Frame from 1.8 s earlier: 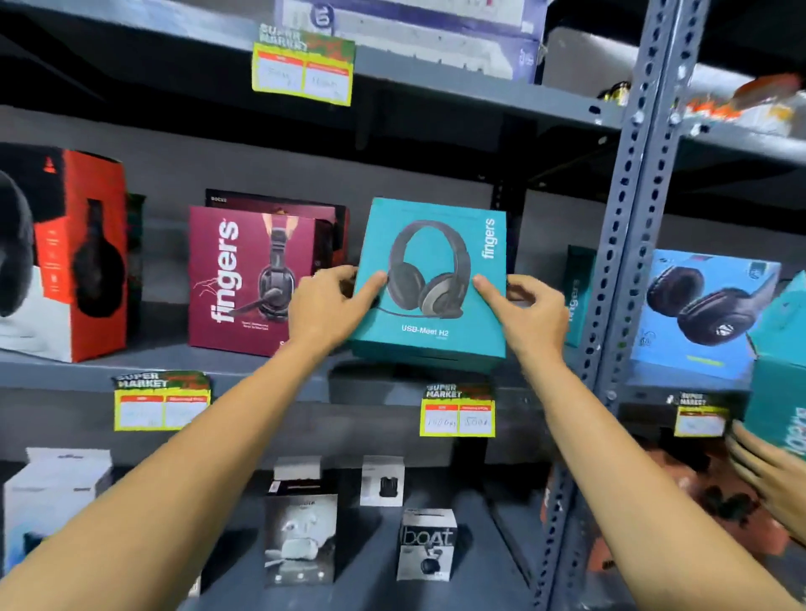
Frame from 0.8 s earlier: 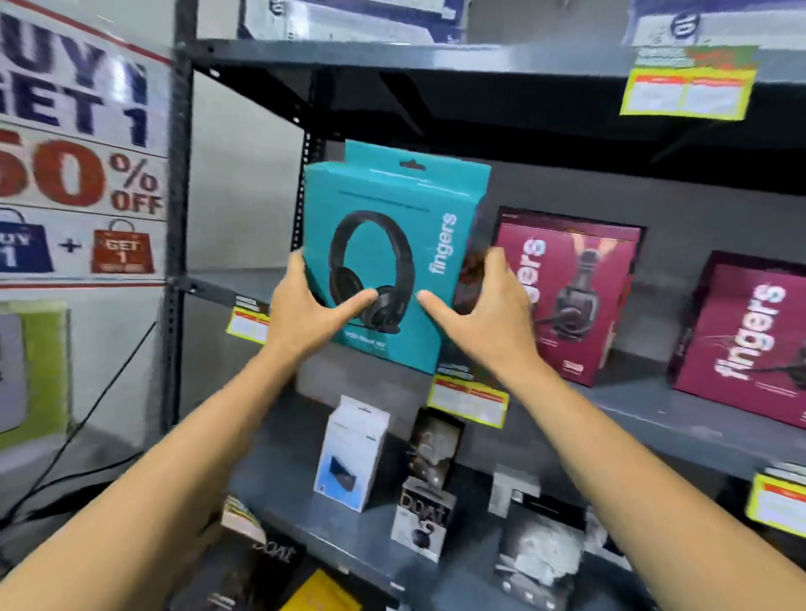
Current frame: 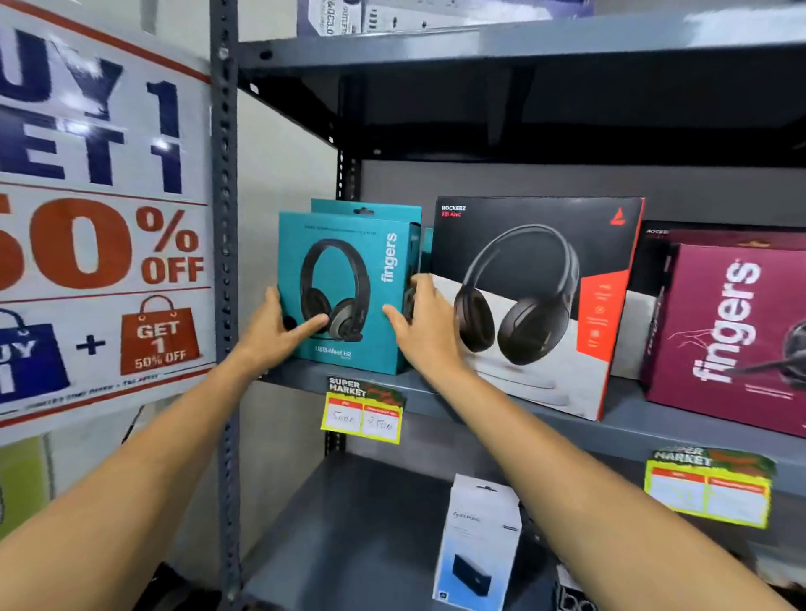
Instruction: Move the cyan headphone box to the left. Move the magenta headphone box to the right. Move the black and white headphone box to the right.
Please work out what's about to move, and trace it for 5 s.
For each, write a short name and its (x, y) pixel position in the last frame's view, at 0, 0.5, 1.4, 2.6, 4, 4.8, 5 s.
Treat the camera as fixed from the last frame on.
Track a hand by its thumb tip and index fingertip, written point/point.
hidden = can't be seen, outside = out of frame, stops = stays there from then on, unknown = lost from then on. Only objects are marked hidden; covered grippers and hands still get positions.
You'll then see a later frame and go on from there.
magenta Fingers headphone box: (739, 334) (739, 334) outside outside outside stops
black and white Rockerz headphone box: (533, 302) (533, 302) (533, 302) (533, 302) (617, 292) (775, 316) (770, 316)
left hand: (325, 319)/(296, 290) (372, 373)/(355, 386) (791, 339)/(710, 322) outside (571, 291)/(514, 315) (734, 353)/(669, 335) (732, 357)/(671, 336)
right hand: (386, 302)/(409, 283) (465, 383)/(514, 419) outside outside (735, 298)/(750, 258) outside outside

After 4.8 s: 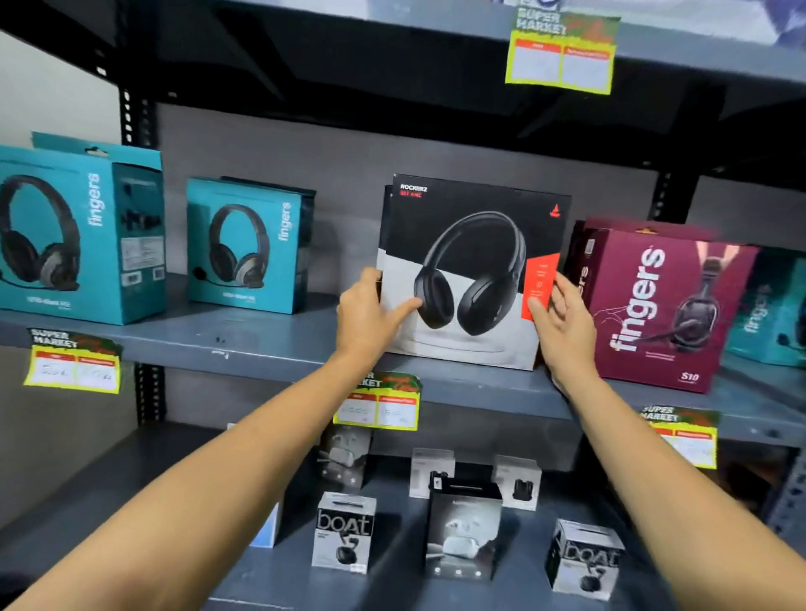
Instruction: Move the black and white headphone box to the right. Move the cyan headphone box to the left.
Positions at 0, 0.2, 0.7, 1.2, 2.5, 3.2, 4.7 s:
cyan Fingers headphone box: (69, 233) (69, 233) (69, 233) (69, 233) (243, 255) (233, 256) (233, 256)
left hand: (421, 298)/(385, 285) (421, 301)/(387, 286) (287, 302)/(269, 305) (51, 247)/outside (192, 308)/(201, 289) (187, 283)/(128, 211) (416, 330)/(387, 313)
right hand: (530, 301)/(547, 271) (532, 306)/(550, 276) (469, 313)/(488, 339) (110, 270)/(184, 245) (226, 297)/(256, 290) (257, 272)/(314, 250) (475, 327)/(489, 323)

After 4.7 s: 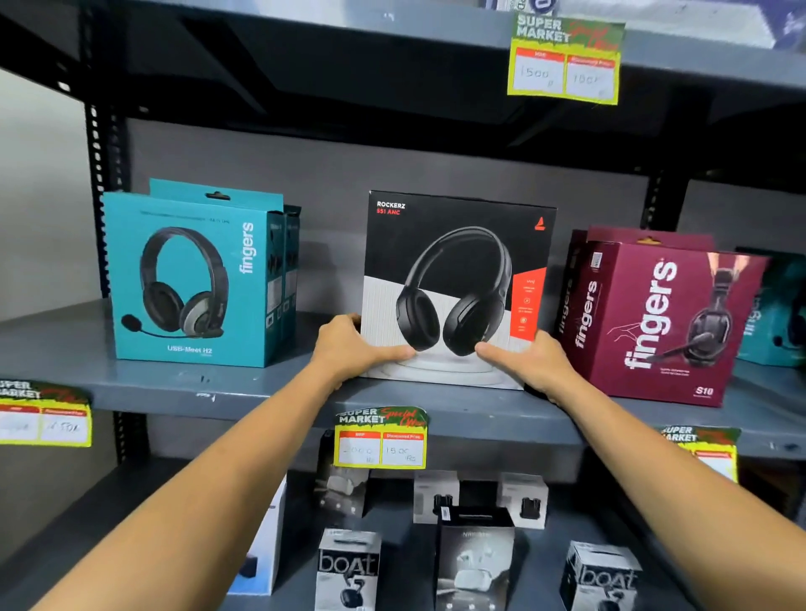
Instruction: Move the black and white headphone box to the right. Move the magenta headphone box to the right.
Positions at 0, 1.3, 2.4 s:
black and white Rockerz headphone box: (455, 289) (420, 288) (420, 288)
left hand: (414, 352)/(383, 333) (682, 356)/(597, 270) (676, 367)/(611, 341)
right hand: (477, 346)/(491, 339) (701, 330)/(802, 273) (694, 353)/(692, 342)

